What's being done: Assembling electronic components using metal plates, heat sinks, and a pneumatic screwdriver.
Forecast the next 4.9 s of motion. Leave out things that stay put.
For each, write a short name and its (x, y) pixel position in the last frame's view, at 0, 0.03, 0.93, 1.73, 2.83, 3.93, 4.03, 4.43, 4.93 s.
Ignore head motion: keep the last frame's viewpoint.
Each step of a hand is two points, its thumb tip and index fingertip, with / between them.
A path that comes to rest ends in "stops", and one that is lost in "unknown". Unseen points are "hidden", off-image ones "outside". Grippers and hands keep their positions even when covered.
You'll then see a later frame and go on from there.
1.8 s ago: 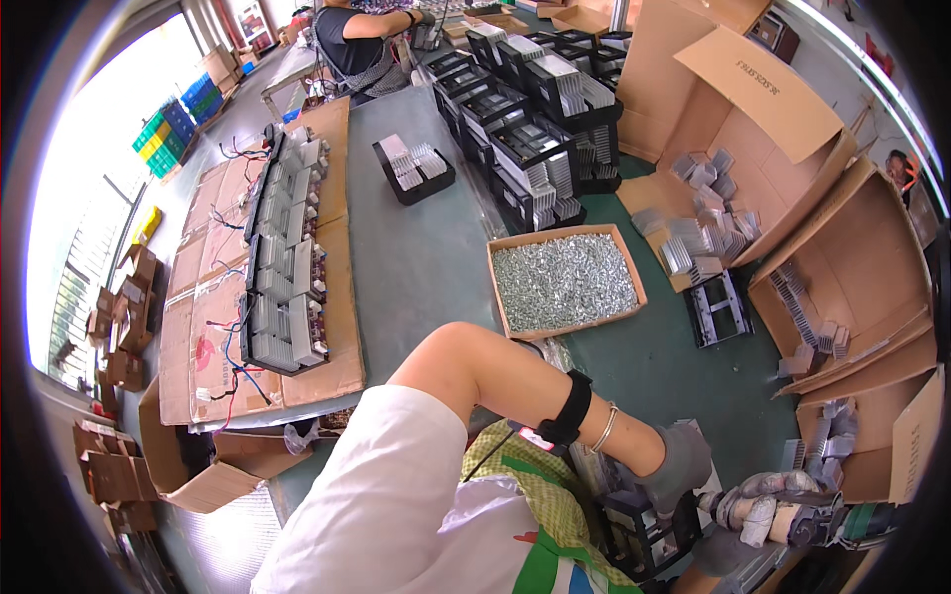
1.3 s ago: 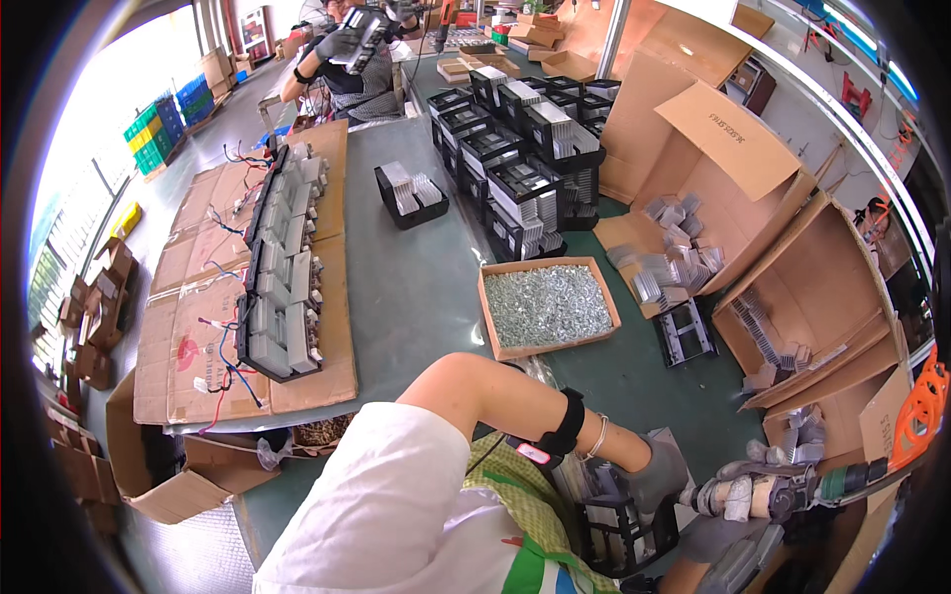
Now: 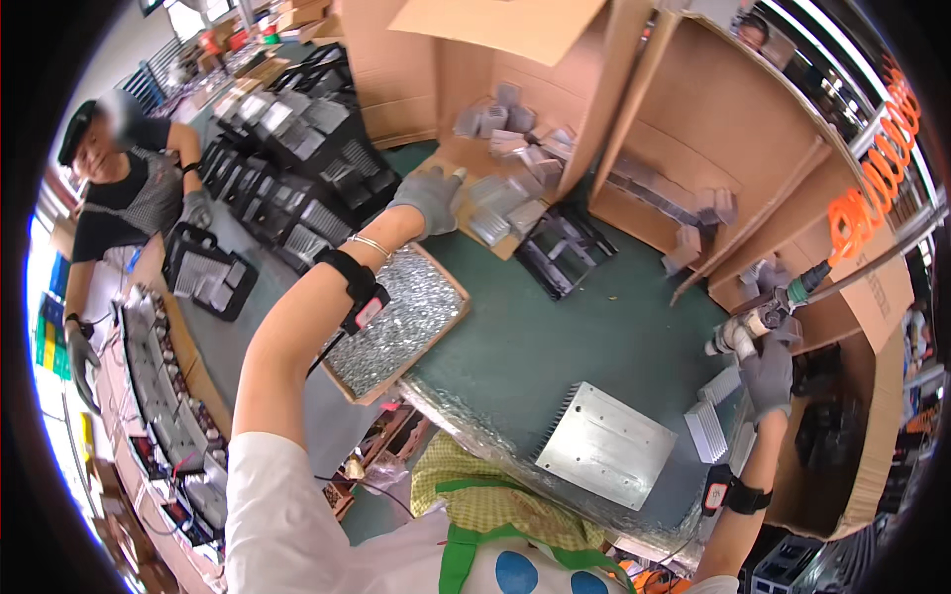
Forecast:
black plastic frame: hidden hidden hidden hidden hidden (821, 363) (820, 363) (804, 451) (601, 446)
small aluminum heat sink: hidden hidden (698, 252) (610, 425) (610, 432) stops
long aluminum heat sink: (722, 385) (722, 385) (722, 385) (722, 385) (662, 452) (645, 469) stops
left hand: (461, 210)/(465, 175) (460, 211)/(462, 180) (577, 485)/(600, 460) (557, 476)/(589, 451) (609, 436)/(621, 410) (604, 439)/(613, 413) (603, 441)/(614, 415) (613, 437)/(621, 408) (579, 388)/(582, 343)
right hand: (742, 340)/(754, 334) (738, 354)/(750, 352) (669, 284)/(691, 257) (672, 414)/(694, 390) (646, 480)/(685, 450) (799, 385)/(820, 383) (805, 383)/(828, 382) (824, 420)/(829, 400) (594, 410)/(599, 401)

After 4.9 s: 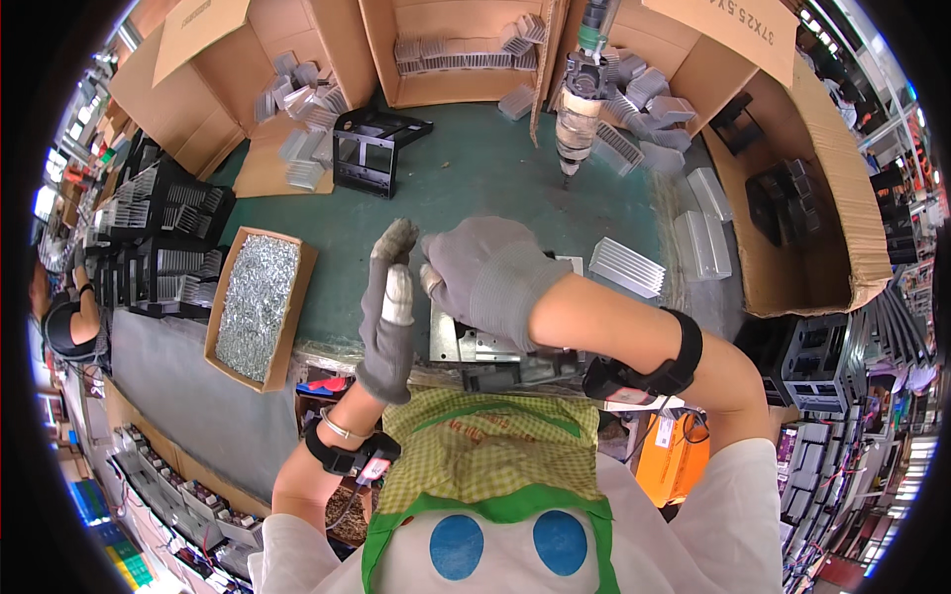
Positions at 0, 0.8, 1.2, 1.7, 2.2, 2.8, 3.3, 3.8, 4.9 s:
black plastic frame: (505, 319) (514, 314) (521, 318) (545, 302) (557, 328) (559, 329) (532, 334) (510, 312) (510, 312)
left hand: (398, 270)/(405, 229) (445, 266)/(431, 222) (494, 321)/(456, 254) (481, 311)/(462, 240) (484, 303)/(463, 239) (484, 312)/(466, 240) (443, 300)/(429, 242) (266, 330)/(263, 308) (558, 287)/(557, 282)
right hand: (448, 285)/(457, 274) (557, 322)/(573, 260) (560, 341)/(599, 279) (541, 313)/(575, 261) (529, 318)/(563, 265) (539, 290)/(563, 242) (507, 253)/(523, 233) (582, 125)/(620, 80) (291, 131)/(264, 105)

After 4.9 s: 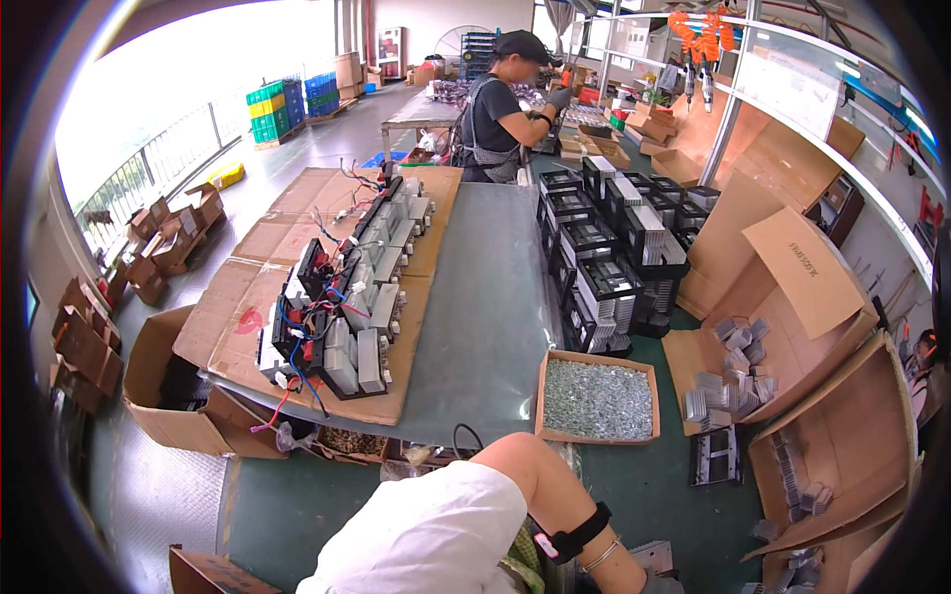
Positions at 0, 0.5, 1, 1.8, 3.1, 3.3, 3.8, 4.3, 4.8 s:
right hand: (746, 420)/(757, 383) (786, 546)/(806, 504) unknown

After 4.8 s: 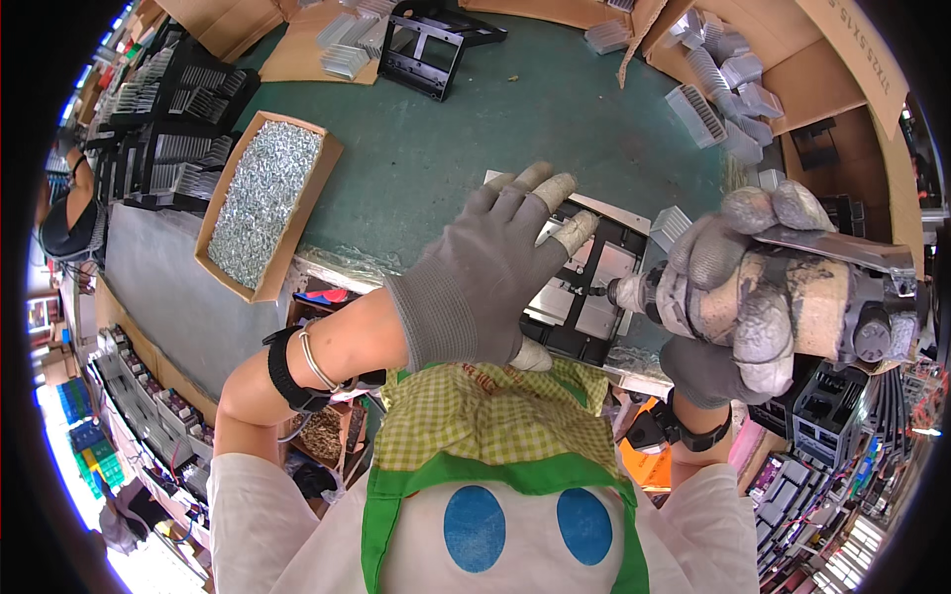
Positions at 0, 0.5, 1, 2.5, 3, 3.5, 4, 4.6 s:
pneumatic screwdriver: (758, 298) (732, 283) (780, 313) (786, 350) (753, 211) (707, 148) (733, 227) (814, 333)
left hand: (527, 349)/(584, 215) (547, 349)/(573, 223) (559, 322)/(578, 240) (569, 318)/(570, 290) (554, 259)/(546, 164) (542, 257)/(554, 164) (549, 249)/(547, 165) (583, 294)/(579, 271)
right hand: (713, 367)/(751, 210) (676, 332)/(711, 170) (694, 346)/(748, 168) (786, 436)/(863, 235) (730, 194)/(708, 135) (652, 146)/(664, 104) (644, 238)/(663, 167) (804, 421)/(862, 240)

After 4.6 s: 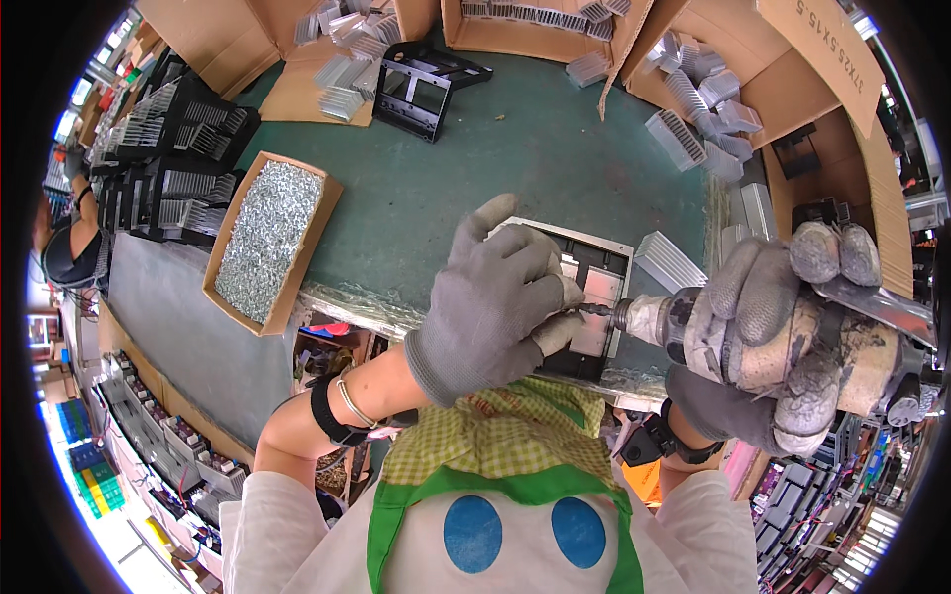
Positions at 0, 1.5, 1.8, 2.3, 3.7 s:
pneumatic screwdriver: (773, 342) (765, 356) (766, 344) (758, 253) (743, 214)
black plastic frame: (580, 300) (580, 300) (580, 300) (562, 302) (559, 305)
left hand: (571, 321)/(565, 301) (570, 354)/(575, 330) (572, 343)/(589, 289) (525, 282)/(537, 207) (517, 285)/(535, 211)
right hand: (770, 420)/(817, 252) (788, 443)/(838, 273) (795, 364)/(815, 197) (763, 239)/(724, 162) (693, 235)/(692, 164)

